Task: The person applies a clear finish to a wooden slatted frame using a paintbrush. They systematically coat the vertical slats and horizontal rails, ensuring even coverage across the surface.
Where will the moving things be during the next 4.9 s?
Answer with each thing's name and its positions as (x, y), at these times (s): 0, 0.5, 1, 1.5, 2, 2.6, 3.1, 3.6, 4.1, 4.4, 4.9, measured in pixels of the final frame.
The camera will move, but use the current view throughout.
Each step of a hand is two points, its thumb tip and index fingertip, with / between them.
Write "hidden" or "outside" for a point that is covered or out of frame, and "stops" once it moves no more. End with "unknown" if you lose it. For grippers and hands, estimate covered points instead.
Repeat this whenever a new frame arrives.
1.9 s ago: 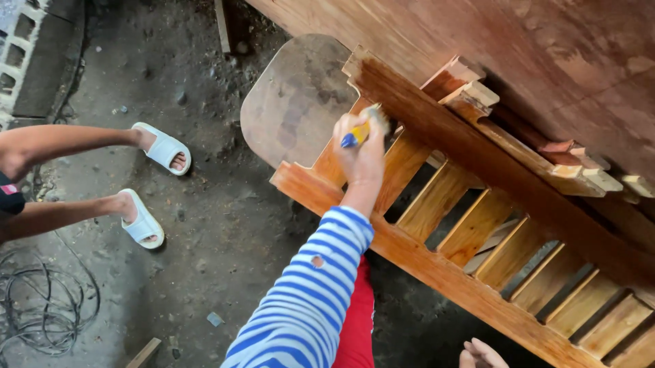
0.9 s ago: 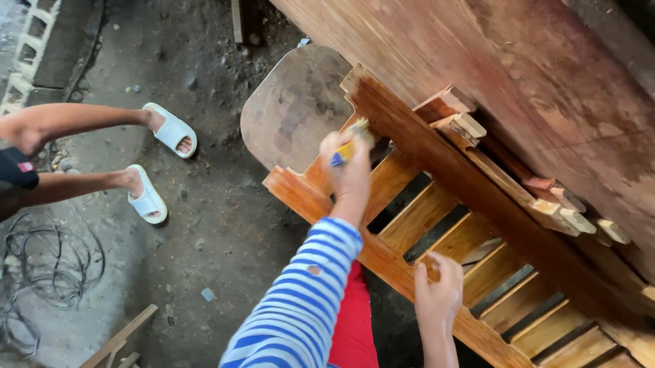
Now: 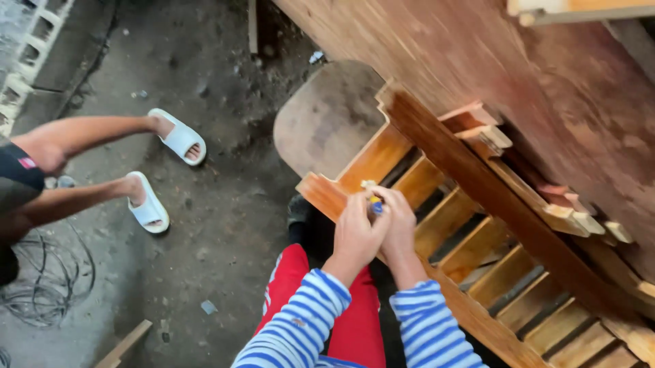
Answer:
yellow and blue handled paintbrush: (372, 198) (373, 175) (358, 164) (375, 147) (416, 174) (406, 165) (422, 109) (430, 102) (447, 127) (408, 106) (343, 197)
left hand: (386, 209)/(373, 198) (278, 270)/(278, 255) (254, 271)/(257, 256) (241, 271)/(242, 254) (247, 275)/(246, 259) (256, 271)/(256, 258) (263, 269)/(264, 256) (265, 264)/(266, 250) (259, 259)/(260, 244) stops
right hand: (365, 204)/(370, 192) (365, 174)/(366, 169) (352, 167)/(359, 156) (371, 147)/(374, 139) (413, 175)/(411, 167) (403, 170)/(400, 157) (419, 108)/(421, 104) (426, 94)/(432, 93) (447, 117)/(451, 121) (404, 100)/(405, 100) (336, 197)/(338, 191)

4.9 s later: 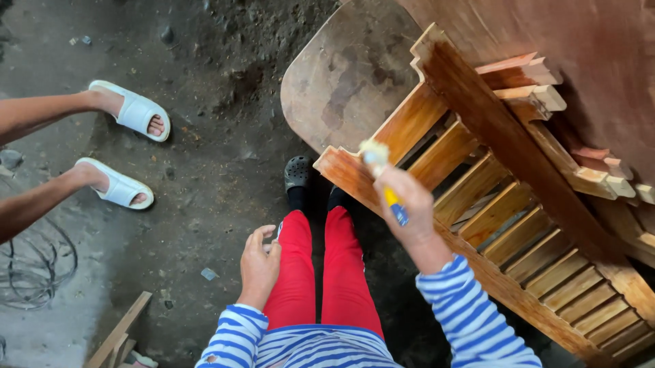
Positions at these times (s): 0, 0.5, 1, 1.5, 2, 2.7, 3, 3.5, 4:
yellow and blue handled paintbrush: (384, 184) (452, 126) (405, 182) (424, 218) (380, 218) (376, 217) (459, 281) (382, 244) (459, 294)
left hand: (274, 245)/(273, 230) (268, 245)/(268, 231) (275, 241)/(275, 227) (270, 237)/(272, 223) (267, 235)/(269, 220) (270, 229)/(274, 215) (282, 239)/(286, 224) (308, 254)/(313, 240) (321, 254)/(328, 239)
right hand: (375, 184)/(378, 178) (441, 119)/(446, 119) (396, 178)/(402, 173) (420, 213)/(430, 214) (378, 215)/(382, 215) (370, 210)/(377, 211) (457, 274)/(463, 278) (375, 236)/(383, 240) (459, 291)/(463, 294)

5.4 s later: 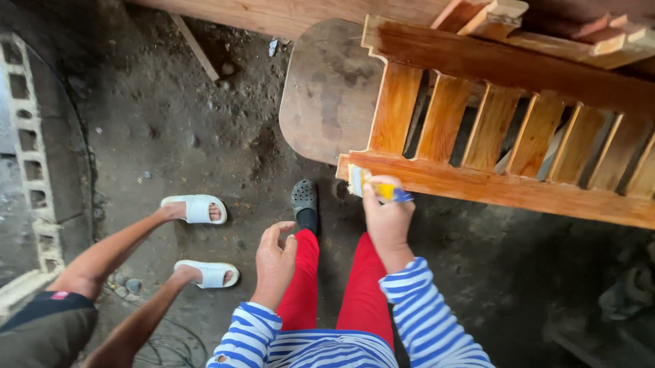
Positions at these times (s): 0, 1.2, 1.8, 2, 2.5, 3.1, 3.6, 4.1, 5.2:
yellow and blue handled paintbrush: (377, 187) (357, 138) (371, 53) (351, 117) (377, 61) (364, 106) (351, 141) (372, 114) (340, 189)
left hand: (291, 240)/(293, 226) (267, 250)/(270, 240) (263, 250)/(265, 240) (262, 251)/(264, 241) (260, 254)/(259, 244) (261, 251)/(260, 242) (267, 249)/(266, 240) (268, 249)/(267, 241) (332, 221)/(320, 184)
right hand: (367, 185)/(373, 181) (350, 144)/(357, 147) (367, 51)/(377, 47) (365, 121)/(364, 125) (379, 71)/(382, 62) (365, 116)/(374, 112) (358, 149)/(355, 143) (360, 129)/(371, 120) (339, 199)/(342, 186)

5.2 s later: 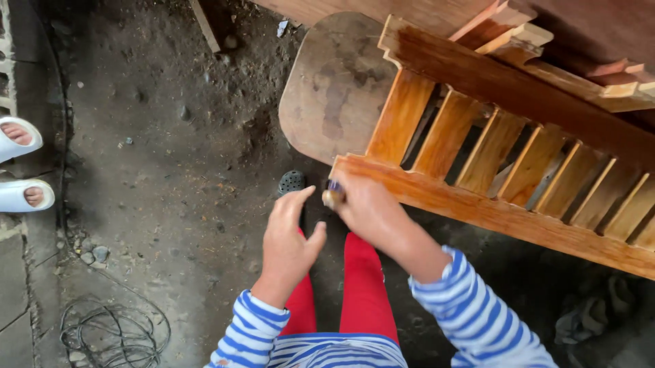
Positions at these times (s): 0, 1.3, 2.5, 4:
yellow and blue handled paintbrush: (333, 194) (344, 82) (342, 92) (348, 81)
left hand: (319, 226)/(312, 187) (346, 72)/(344, 77) (341, 87)/(338, 91) (353, 76)/(351, 81)
right hand: (330, 205)/(335, 191) (456, 243)/(457, 225) (459, 231)/(459, 216) (440, 242)/(442, 227)

